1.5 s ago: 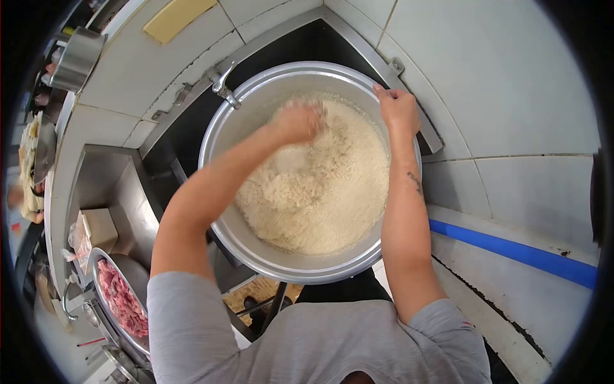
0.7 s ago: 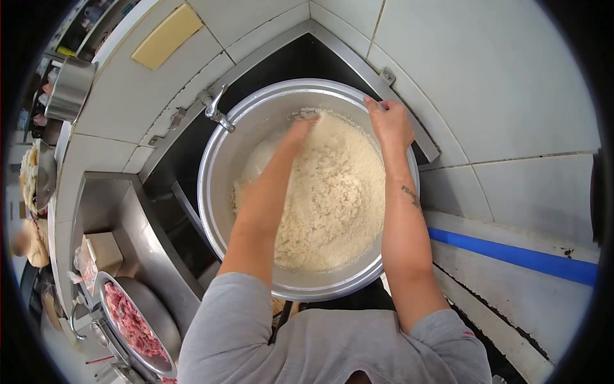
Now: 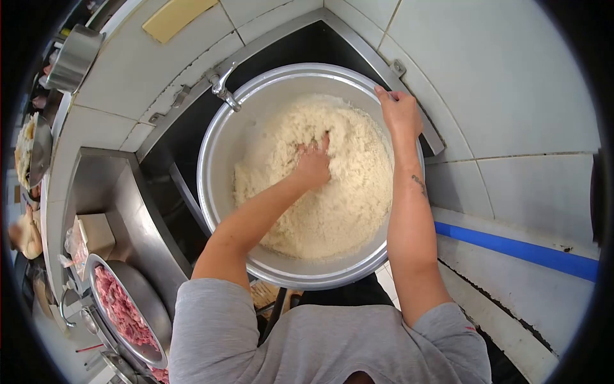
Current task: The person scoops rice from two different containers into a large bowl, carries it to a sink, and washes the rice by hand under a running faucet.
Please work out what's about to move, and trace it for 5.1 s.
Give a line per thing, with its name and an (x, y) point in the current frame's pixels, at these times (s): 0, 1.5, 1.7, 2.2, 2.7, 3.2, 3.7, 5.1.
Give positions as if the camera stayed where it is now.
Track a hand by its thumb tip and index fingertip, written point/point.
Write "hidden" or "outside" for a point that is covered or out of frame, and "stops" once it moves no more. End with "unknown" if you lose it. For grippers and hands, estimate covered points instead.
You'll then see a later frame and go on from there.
left hand: (322, 174)/(330, 159) (319, 159)/(305, 146) (283, 157)/(262, 148) (285, 112)/(292, 108) (338, 232)/(359, 204) (304, 151)/(296, 131) (282, 123)/(278, 120) (286, 178)/(281, 179)

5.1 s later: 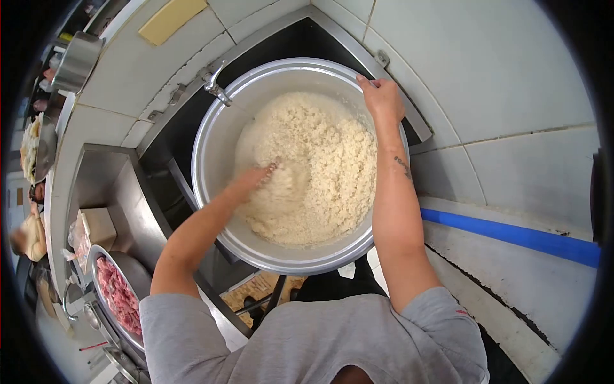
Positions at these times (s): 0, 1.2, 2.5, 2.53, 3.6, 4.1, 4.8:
left hand: (276, 168)/(273, 170) (319, 206)/(332, 183) (336, 179)/(331, 172) (336, 167)/(330, 161) (317, 151)/(306, 140) (301, 199)/(292, 177) (304, 123)/(290, 117)

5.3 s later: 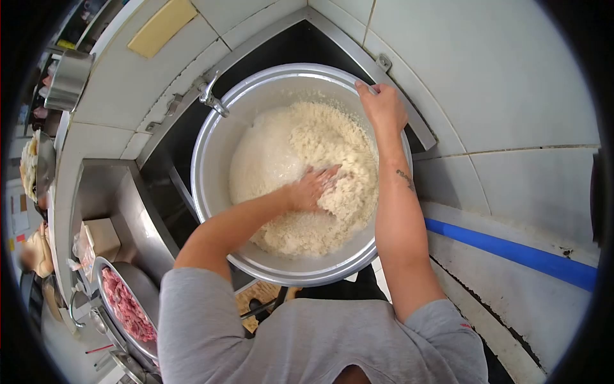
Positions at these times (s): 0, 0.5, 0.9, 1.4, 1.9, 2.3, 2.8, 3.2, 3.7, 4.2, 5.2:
left hand: (326, 210)/(337, 174) (274, 157)/(270, 155) (293, 197)/(309, 209) (341, 217)/(347, 198) (324, 132)/(303, 124) (275, 148)/(279, 142) (370, 214)/(375, 191) (342, 191)/(352, 173) (282, 158)/(286, 146) (337, 198)/(342, 177) (318, 186)/(339, 192)

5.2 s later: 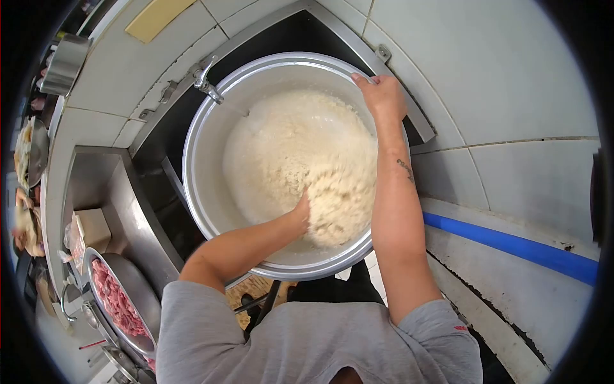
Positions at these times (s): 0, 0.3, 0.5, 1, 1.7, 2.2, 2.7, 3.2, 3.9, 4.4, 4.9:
left hand: (313, 176)/(334, 183) (307, 127)/(297, 110) (277, 154)/(271, 143) (349, 193)/(349, 185) (284, 177)/(279, 169) (341, 170)/(336, 156) (263, 135)/(250, 125) (340, 205)/(334, 201) (285, 175)/(282, 155) (347, 186)/(350, 166) (267, 129)/(262, 126)

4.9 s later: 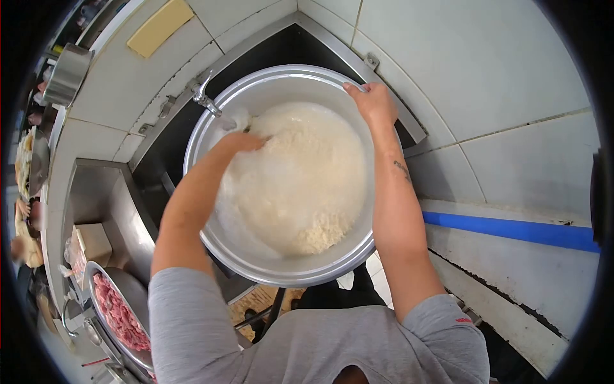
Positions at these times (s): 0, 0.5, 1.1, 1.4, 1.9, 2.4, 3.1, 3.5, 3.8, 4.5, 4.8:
left hand: (264, 142)/(259, 139) (326, 194)/(341, 200) (294, 158)/(280, 143) (327, 225)/(315, 210) (308, 128)/(296, 123) (280, 191)/(282, 201) (307, 142)/(297, 125) (331, 226)/(323, 217) (341, 155)/(335, 150) (277, 197)/(271, 196) (346, 210)/(343, 198)

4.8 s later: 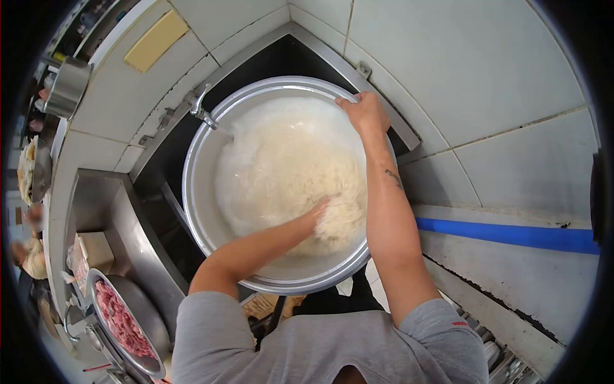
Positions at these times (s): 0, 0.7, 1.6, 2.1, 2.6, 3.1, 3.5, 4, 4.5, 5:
white rice: (300, 185) (293, 189) (296, 188) (293, 185) (298, 188) (295, 186) (300, 181) (294, 188) (296, 193) (286, 187)
left hand: (342, 218)/(340, 207) (308, 224)/(294, 193) (284, 171)/(268, 167) (335, 201)/(337, 191) (263, 153)/(256, 156) (327, 218)/(322, 219) (317, 149)/(311, 143) (304, 236)/(309, 213) (284, 153)/(285, 147) (233, 96)/(213, 92)

